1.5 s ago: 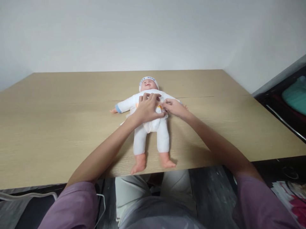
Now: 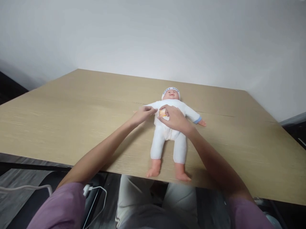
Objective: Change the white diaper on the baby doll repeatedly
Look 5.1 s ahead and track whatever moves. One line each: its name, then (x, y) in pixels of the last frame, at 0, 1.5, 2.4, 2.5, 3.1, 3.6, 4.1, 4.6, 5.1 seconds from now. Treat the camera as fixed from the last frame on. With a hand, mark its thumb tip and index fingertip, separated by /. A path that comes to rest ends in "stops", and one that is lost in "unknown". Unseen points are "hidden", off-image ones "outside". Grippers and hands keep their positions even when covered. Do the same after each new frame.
baby doll in white outfit: (170, 121) (170, 121) (170, 121) (170, 121) (170, 121) (170, 121) (170, 121) (169, 117) (212, 221)
white diaper with orange trim: (169, 125) (170, 123) (169, 124) (170, 125) (169, 126) (169, 124) (169, 124) (169, 124) outside
left hand: (159, 109)/(152, 116) (169, 135)/(158, 136) (166, 130)/(156, 126) (166, 130)/(156, 124) (167, 132)/(164, 132) (165, 125)/(160, 131) (152, 120)/(152, 116) (155, 109)/(150, 105) (151, 195)/(136, 177)
right hand: (159, 117)/(159, 113) (172, 136)/(173, 137) (176, 133)/(180, 131) (176, 132)/(181, 132) (174, 134)/(176, 136) (175, 132)/(178, 133) (190, 126)/(189, 122) (185, 110)/(187, 107) (218, 152)/(213, 136)

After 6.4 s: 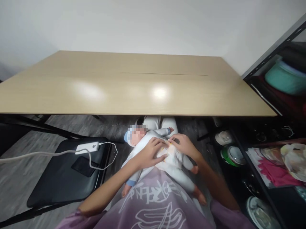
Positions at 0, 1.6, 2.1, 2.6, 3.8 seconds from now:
baby doll in white outfit: (160, 155) (157, 153) (156, 159) stops
white diaper with orange trim: (171, 156) (186, 165) hidden hidden (174, 134)
left hand: (168, 157)/(170, 149) (180, 155)/(182, 144) (180, 177)/(184, 166) (175, 174)/(182, 163) (173, 171)/(178, 161)
right hand: (169, 139)/(169, 142) (182, 168)/(182, 167) unknown

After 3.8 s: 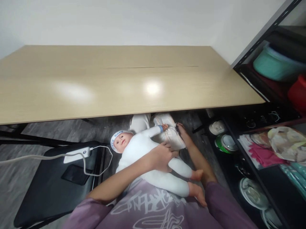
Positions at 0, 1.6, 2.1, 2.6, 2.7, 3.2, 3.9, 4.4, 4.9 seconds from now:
baby doll in white outfit: (151, 159) (152, 161) (152, 162) (149, 166) (149, 170) (149, 134) (143, 108) (141, 83) (141, 66)
left hand: (171, 169)/(175, 158) (172, 170)/(176, 159) (172, 170)/(178, 159) (119, 174)/(116, 169) (124, 178)/(119, 170) (121, 128)/(123, 115) (122, 107)/(115, 102) (124, 85)/(116, 84) (124, 69)/(116, 65)

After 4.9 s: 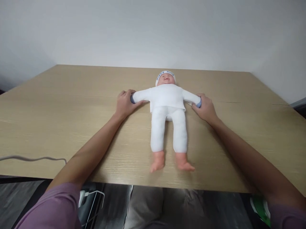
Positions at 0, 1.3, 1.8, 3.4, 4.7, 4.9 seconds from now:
baby doll in white outfit: (168, 108) (165, 97) stops
left hand: (145, 102)/(135, 95) (128, 92)/(129, 94) (128, 91)/(130, 93) outside (169, 220)/(158, 196) unknown
right hand: (192, 104)/(195, 97) (202, 98)/(200, 97) (202, 98)/(201, 98) outside/(204, 216) (193, 201)/(195, 192) (170, 191)/(170, 171)

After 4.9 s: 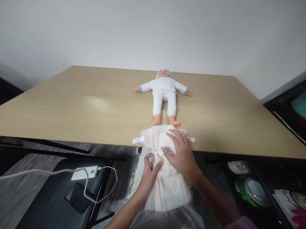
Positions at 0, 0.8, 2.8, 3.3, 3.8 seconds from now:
baby doll in white outfit: (164, 90) (164, 90) (162, 77) (162, 87) (161, 90)
white diaper with orange trim: (166, 165) (162, 146) hidden (160, 104) (160, 104)
right hand: (165, 146)/(165, 135) (157, 141)/(157, 127) unknown

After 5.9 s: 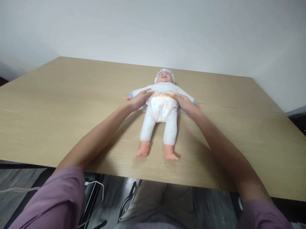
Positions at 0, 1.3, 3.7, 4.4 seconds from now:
white diaper with orange trim: (162, 106) (163, 117) (157, 118) (157, 117)
left hand: (156, 92)/(156, 95) (178, 113)/(177, 102) (149, 98)/(145, 103) (151, 101)/(150, 100)
right hand: (172, 93)/(170, 98) (185, 115)/(189, 120) (148, 107)/(148, 93) (154, 101)/(150, 93)

